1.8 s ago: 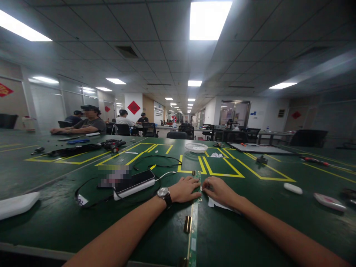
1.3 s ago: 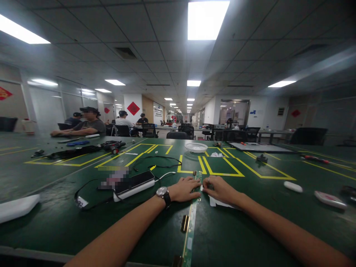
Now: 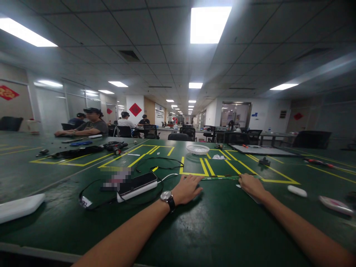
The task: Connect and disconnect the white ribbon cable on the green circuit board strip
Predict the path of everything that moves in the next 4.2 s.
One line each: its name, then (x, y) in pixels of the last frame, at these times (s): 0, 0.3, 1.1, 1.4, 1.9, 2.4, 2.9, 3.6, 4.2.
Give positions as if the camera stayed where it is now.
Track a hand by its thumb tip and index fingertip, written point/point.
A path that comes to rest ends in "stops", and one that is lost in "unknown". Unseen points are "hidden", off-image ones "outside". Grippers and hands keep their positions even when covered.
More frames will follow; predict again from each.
green circuit board strip: (219, 178) (219, 178) (196, 213) (202, 218) (202, 217) (202, 217) (202, 218) (200, 219) (199, 217)
white ribbon cable: (250, 196) (250, 196) (250, 196) (250, 196) (244, 200) (231, 214) (231, 214) (232, 213) (232, 212)
left hand: (203, 189)/(205, 178) (204, 191)/(205, 179) (203, 192)/(206, 182) (205, 198)/(206, 185) (206, 198)/(203, 186) (206, 199)/(204, 185) (206, 199)/(204, 185) (205, 199)/(206, 186) (205, 198)/(207, 185)
right hand: (240, 178)/(241, 182) (239, 179)/(239, 181) (213, 194)/(204, 188) (226, 181)/(222, 180) (231, 186)/(229, 186) (212, 199)/(209, 197) (211, 197)/(210, 197) (210, 198)/(208, 198) (212, 194)/(209, 195)

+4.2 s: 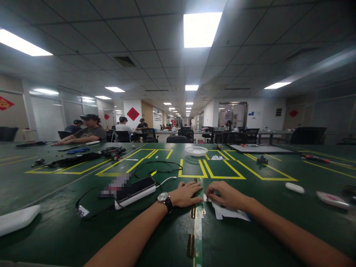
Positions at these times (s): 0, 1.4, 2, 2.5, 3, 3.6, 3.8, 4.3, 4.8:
green circuit board strip: (199, 220) (217, 180) (211, 183) (199, 217) (199, 218) (200, 217) (200, 216) (198, 215) (196, 217)
white ribbon cable: (229, 213) (244, 195) (244, 195) (244, 195) (245, 199) (225, 215) (222, 213) (224, 212) (225, 213)
left hand: (204, 200)/(206, 187) (202, 193)/(203, 184) (199, 186)/(200, 180) (200, 195)/(201, 188) (202, 196)/(202, 188) (202, 197)/(202, 188) (202, 197)/(203, 188) (202, 197)/(205, 189) (202, 197)/(206, 189)
right hand: (211, 196)/(207, 197) (235, 179)/(235, 181) (224, 179)/(224, 180) (213, 189)/(209, 189) (231, 187)/(230, 187) (210, 198)/(209, 197) stops

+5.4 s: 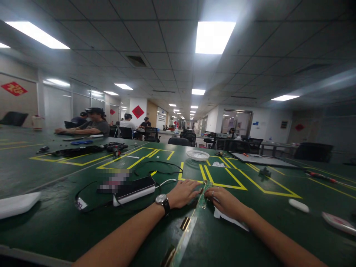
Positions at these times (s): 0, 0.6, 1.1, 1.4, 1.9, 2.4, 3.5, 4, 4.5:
green circuit board strip: (192, 221) (216, 187) (215, 187) (216, 187) (215, 188) (194, 218) (195, 228) (194, 229) (191, 229)
white ribbon cable: (229, 219) (229, 219) (229, 219) (229, 219) (229, 219) (229, 219) (231, 225) (227, 226) (228, 224)
left hand: (198, 193)/(202, 185) (200, 198)/(202, 190) (201, 199)/(202, 193) (201, 200)/(202, 193) (200, 198)/(201, 191) (201, 197)/(203, 191) (201, 204)/(203, 197) stops
right hand: (213, 198)/(206, 200) (235, 188)/(233, 189) (235, 189)/(233, 190) (235, 190)/(233, 188) (232, 188)/(231, 190) (213, 202)/(205, 197) (211, 204)/(211, 203) (208, 202)/(206, 200) (208, 203)/(208, 200)

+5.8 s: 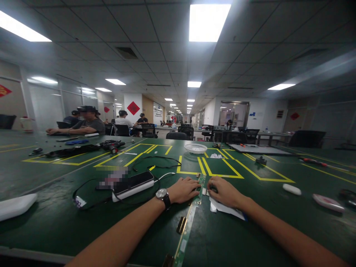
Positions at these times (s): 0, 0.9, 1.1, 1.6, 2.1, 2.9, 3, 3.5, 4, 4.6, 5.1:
green circuit board strip: (190, 217) (191, 216) (191, 215) (205, 179) (213, 176) (214, 176) (214, 176) (189, 206) (190, 213) stops
white ribbon cable: (226, 210) (228, 210) (235, 195) (235, 195) (235, 195) (235, 195) (235, 195) (235, 195) (240, 196) (220, 208) (219, 207)
left hand: (200, 193)/(203, 188) (200, 193)/(205, 189) (197, 183)/(201, 179) (195, 179)/(197, 177) (196, 182)/(197, 179) (197, 186)/(198, 183) (197, 185)/(198, 182) (197, 188)/(200, 182) (199, 193)/(202, 187) stops
right hand: (210, 190)/(209, 192) (211, 191)/(207, 191) (211, 190)/(200, 188) (227, 178)/(224, 179) (233, 177)/(233, 180) (231, 178)/(229, 177) (229, 177)/(228, 177) (206, 191)/(199, 187) (232, 182)/(231, 182) (206, 189)/(205, 188) (205, 188)/(204, 188)

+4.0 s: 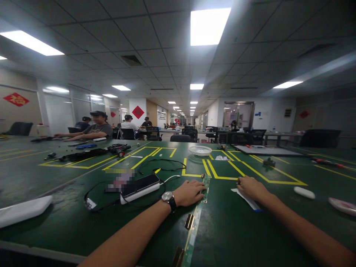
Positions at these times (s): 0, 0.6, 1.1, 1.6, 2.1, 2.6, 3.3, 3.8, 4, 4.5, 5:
green circuit board strip: (197, 217) (198, 218) (198, 218) (196, 219) (196, 216) (214, 181) (219, 180) (218, 180) (217, 179) (200, 215) (202, 217)
white ribbon cable: (248, 200) (228, 211) (226, 210) (223, 209) (241, 197) (241, 197) (241, 197) (241, 197) (241, 197) (241, 197) (248, 201)
left hand: (205, 196)/(208, 190) (205, 196)/(207, 190) (205, 196)/(208, 191) (203, 195)/(208, 191) (201, 185)/(205, 180) (199, 181)/(200, 177) (201, 190)/(202, 184) (202, 191)/(203, 184) (202, 191)/(203, 185) (204, 193)/(206, 188) (205, 195)/(207, 190)
right hand: (239, 185)/(238, 185) (212, 192)/(211, 191) (211, 191)/(210, 191) (210, 191)/(211, 194) (209, 192)/(202, 188) (232, 180)/(230, 180) (234, 180)/(234, 181) (236, 174)/(234, 176) (229, 178)/(228, 181) (211, 200)/(204, 196) (236, 185)/(234, 185)

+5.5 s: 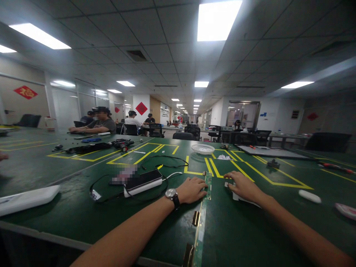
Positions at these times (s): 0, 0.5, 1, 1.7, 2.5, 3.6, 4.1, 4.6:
green circuit board strip: (202, 216) (202, 216) (203, 217) (200, 215) (220, 180) (214, 183) (208, 217) (209, 217)
white ribbon cable: (245, 200) (239, 209) (233, 209) (236, 206) (254, 197) (254, 197) (254, 197) (253, 204)
left hand: (208, 194)/(209, 188) (207, 194)/(209, 189) (207, 194)/(209, 189) (206, 194)/(211, 190) (205, 185)/(206, 181) (206, 189)/(207, 185) (208, 194)/(210, 187) (209, 195)/(210, 189)
right hand: (228, 185)/(224, 179) (219, 190)/(216, 188) (215, 190)/(212, 187) (214, 190)/(212, 189) (238, 180)/(235, 180) (226, 182)/(223, 181) (220, 187)/(214, 187) (234, 187)/(231, 187)

